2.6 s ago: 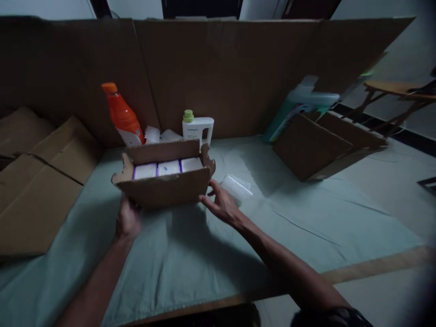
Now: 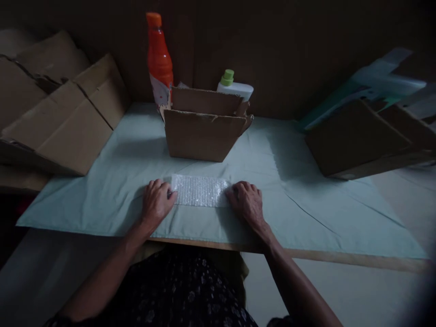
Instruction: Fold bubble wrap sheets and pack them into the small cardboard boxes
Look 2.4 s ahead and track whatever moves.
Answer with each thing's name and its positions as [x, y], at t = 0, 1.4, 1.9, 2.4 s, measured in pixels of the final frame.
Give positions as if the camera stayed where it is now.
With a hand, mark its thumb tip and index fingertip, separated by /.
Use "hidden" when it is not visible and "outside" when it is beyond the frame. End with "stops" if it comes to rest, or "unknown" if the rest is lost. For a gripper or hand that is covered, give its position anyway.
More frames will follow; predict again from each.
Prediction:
bubble wrap sheet: [201, 191] [206, 114] [208, 109] [201, 117]
left hand: [172, 191]/[170, 192] [175, 120]/[176, 123] unknown
right hand: [230, 191]/[231, 190] [226, 114]/[232, 113] [241, 97]/[234, 107] [219, 143]/[229, 125]

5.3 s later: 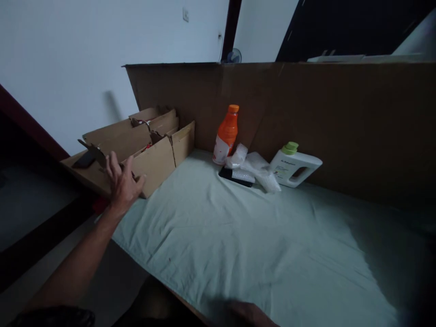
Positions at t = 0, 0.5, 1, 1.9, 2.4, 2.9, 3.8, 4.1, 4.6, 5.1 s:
cardboard box with shiny snack bag: [140, 165] [163, 187] [216, 225] [228, 199] [237, 198] [256, 186] stops
bubble wrap sheet: [268, 179] [268, 179] [268, 179] [308, 213] [354, 253] [354, 253] [286, 321] [237, 289] [237, 276] [241, 263]
left hand: [144, 176]/[136, 160] [147, 199]/[146, 199] [188, 235]/[184, 215] [204, 220]/[199, 206] [209, 217]/[201, 199] [223, 203]/[217, 186] [250, 295]/[244, 295] [220, 284]/[213, 259] [215, 289]/[220, 294] [211, 298]/[231, 290]

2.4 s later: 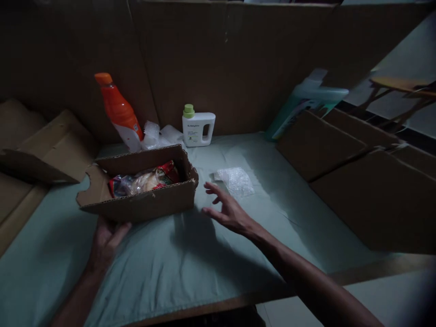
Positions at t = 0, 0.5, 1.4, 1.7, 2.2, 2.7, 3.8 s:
cardboard box with shiny snack bag: [141, 188] [163, 162] stops
bubble wrap sheet: [235, 180] [235, 180] [207, 267] [174, 269] [170, 259] [175, 240] [175, 260]
left hand: [133, 219]/[120, 203] [147, 193]/[137, 178] [183, 266]/[180, 270] [157, 279]/[156, 252] [151, 291]/[167, 281] [161, 291]/[175, 269] [164, 268]/[170, 254]
right hand: [205, 209]/[204, 186] [208, 184]/[208, 168] [217, 230]/[216, 230] [202, 204]/[199, 200] [196, 309]/[172, 277] [191, 267]/[189, 246] [188, 275]/[181, 261]

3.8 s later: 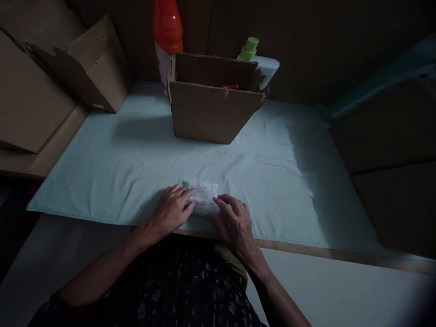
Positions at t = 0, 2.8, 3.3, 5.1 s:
cardboard box with shiny snack bag: [213, 102] [218, 100] [216, 98] [389, 133]
left hand: [191, 201]/[197, 194] [187, 115]/[196, 111] [181, 119]/[166, 82] unknown
right hand: [212, 212]/[209, 200] [230, 103]/[233, 103] [283, 108]/[280, 104] [336, 183]/[356, 170]

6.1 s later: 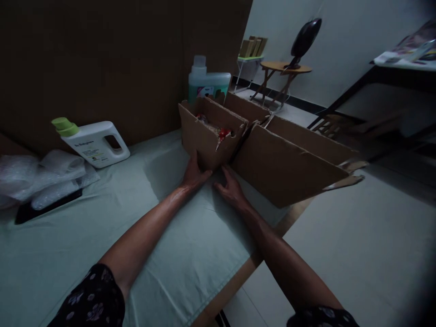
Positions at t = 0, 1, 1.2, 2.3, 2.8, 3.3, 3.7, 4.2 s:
cardboard box with shiny snack bag: [211, 134] hidden hidden [200, 137] stops
cardboard box with red packets: outside outside outside hidden [60, 228] [57, 233] [36, 235] [18, 248]
bubble wrap sheet: [17, 175] [17, 175] [17, 175] [17, 175] [17, 175] [18, 174] [133, 178] [130, 197]
left hand: [212, 172]/[196, 149] outside unknown
right hand: [215, 183]/[217, 164] [137, 261]/[117, 262] [90, 307]/[63, 315] outside/[26, 292] [98, 199]/[101, 199] [23, 165]/[16, 167] [147, 188]/[142, 180] [103, 242]/[100, 215]

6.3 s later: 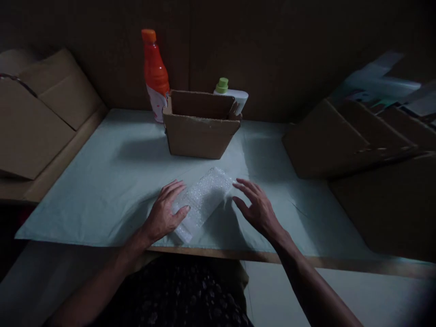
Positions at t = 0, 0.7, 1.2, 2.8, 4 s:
bubble wrap sheet: [201, 202] [191, 215] [190, 197] [189, 199] [184, 203]
left hand: [186, 205]/[187, 187] [168, 259]/[183, 259] [178, 225]/[184, 206] [178, 217]/[183, 209] [166, 212]/[159, 194]
right hand: [234, 195]/[230, 184] [205, 173]/[203, 162] [201, 224]/[197, 209] [192, 232]/[191, 218] [193, 211]/[188, 204]

